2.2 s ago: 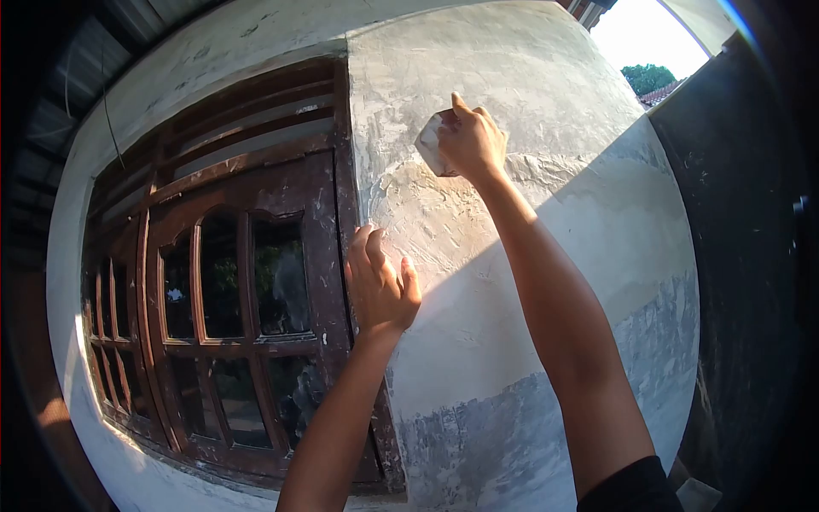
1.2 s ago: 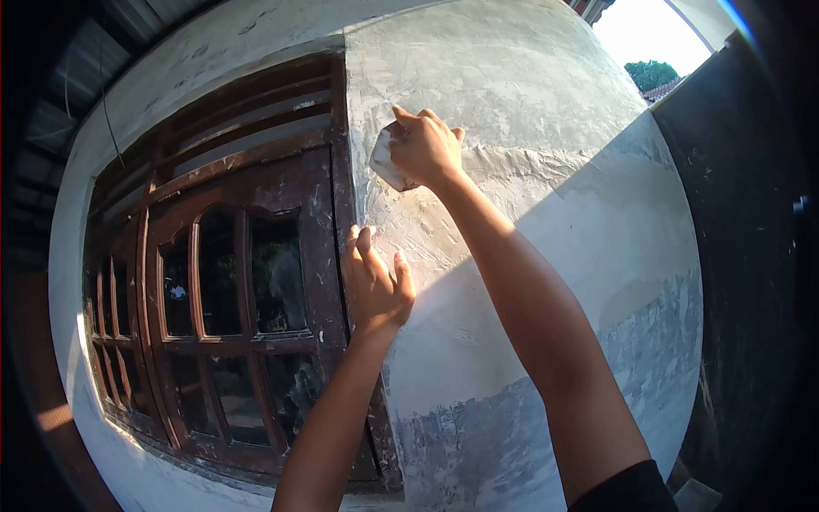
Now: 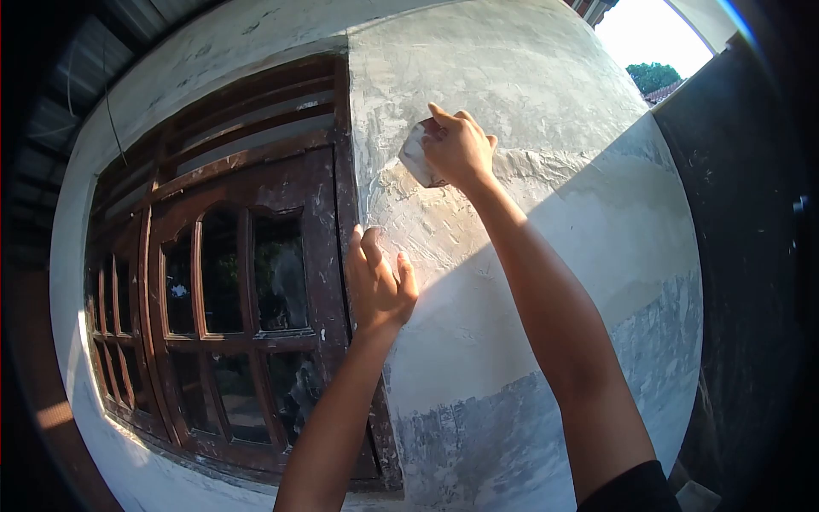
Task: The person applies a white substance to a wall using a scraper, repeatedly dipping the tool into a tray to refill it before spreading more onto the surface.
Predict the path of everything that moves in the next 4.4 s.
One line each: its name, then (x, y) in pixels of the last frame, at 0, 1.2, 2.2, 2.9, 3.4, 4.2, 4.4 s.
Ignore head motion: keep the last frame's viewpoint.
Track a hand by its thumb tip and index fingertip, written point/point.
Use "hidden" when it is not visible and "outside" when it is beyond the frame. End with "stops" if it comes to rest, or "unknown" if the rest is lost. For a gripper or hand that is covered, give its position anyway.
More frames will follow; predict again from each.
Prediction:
plaster-covered red scraper: (421, 152) (453, 150) (450, 157) (598, 215) (729, 262) (761, 378) (748, 409)
left hand: (399, 258)/(373, 229) (397, 257)/(374, 229) (398, 257)/(377, 230) (552, 261)/(537, 230) (702, 290)/(692, 268) (739, 384)/(738, 371) (727, 413)/(728, 402)
right hand: (439, 138)/(441, 108) (460, 148)/(470, 122) (459, 145)/(469, 127) (615, 203)/(618, 171) (741, 252)/(736, 229) (769, 374)/(770, 355) (755, 407)/(758, 389)

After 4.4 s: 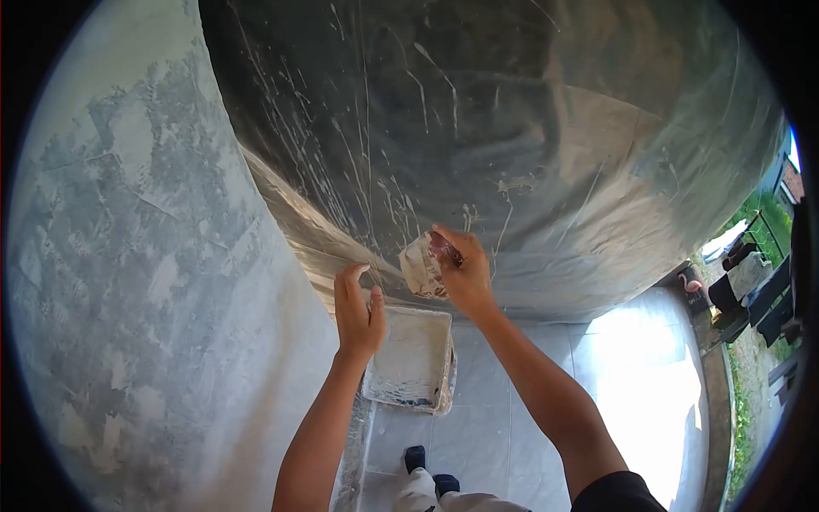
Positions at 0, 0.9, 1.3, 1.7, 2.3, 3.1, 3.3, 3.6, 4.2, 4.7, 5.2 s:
plaster-covered red scraper: (426, 265) (424, 364) (422, 366) (403, 360) (396, 361) (416, 360) (418, 363) (418, 371) (422, 364) (432, 379) (436, 384)
left hand: (376, 289)/(366, 267) (398, 391)/(393, 381) (399, 397)/(403, 408) (394, 397)/(397, 404) (393, 398)/(396, 404) (396, 401)/(399, 407) (397, 402)/(400, 409) (399, 400)/(401, 408) (399, 401)/(403, 406) (402, 402)/(409, 404) (401, 398)/(406, 399)
right hand: (444, 258)/(437, 229) (433, 358)/(435, 346) (433, 361)/(426, 350) (411, 362)/(402, 350) (404, 360)/(392, 350) (425, 356)/(416, 348) (427, 362)/(418, 351) (427, 368)/(418, 359) (429, 366)/(424, 355) (440, 381)/(439, 370) (444, 384)/(449, 376)

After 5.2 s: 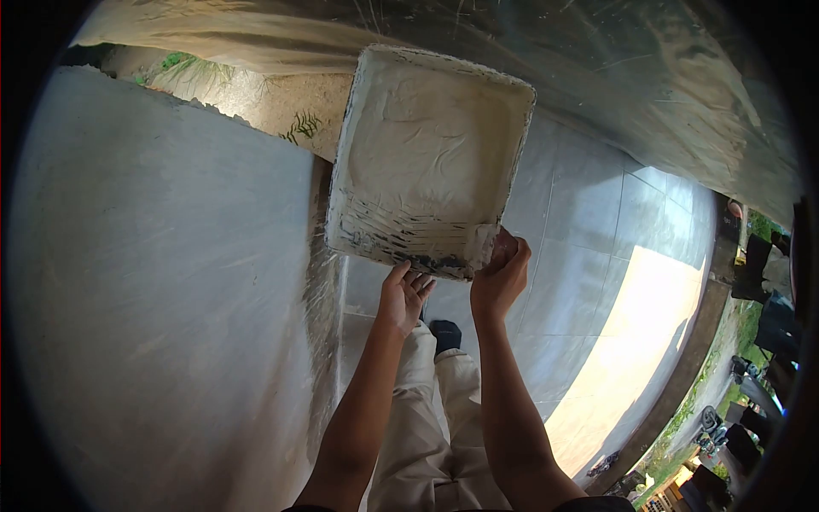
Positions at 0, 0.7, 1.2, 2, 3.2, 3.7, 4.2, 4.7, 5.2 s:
plaster-covered red scraper: (486, 247) (457, 249) (447, 255) (460, 232) (437, 249) (395, 177) (382, 176) (411, 212) (303, 345)
left hand: (407, 262)/(415, 255) (419, 266)/(432, 261) (420, 259)/(434, 258) (414, 257)/(419, 258) unknown
right hand: (504, 252)/(517, 237) (472, 263)/(462, 238) (466, 250)/(458, 237) (462, 223)/(453, 216) (442, 227)/(424, 208) (413, 175)/(386, 151) (401, 172)/(371, 153) (417, 206)/(401, 176) (333, 330)/(300, 289)

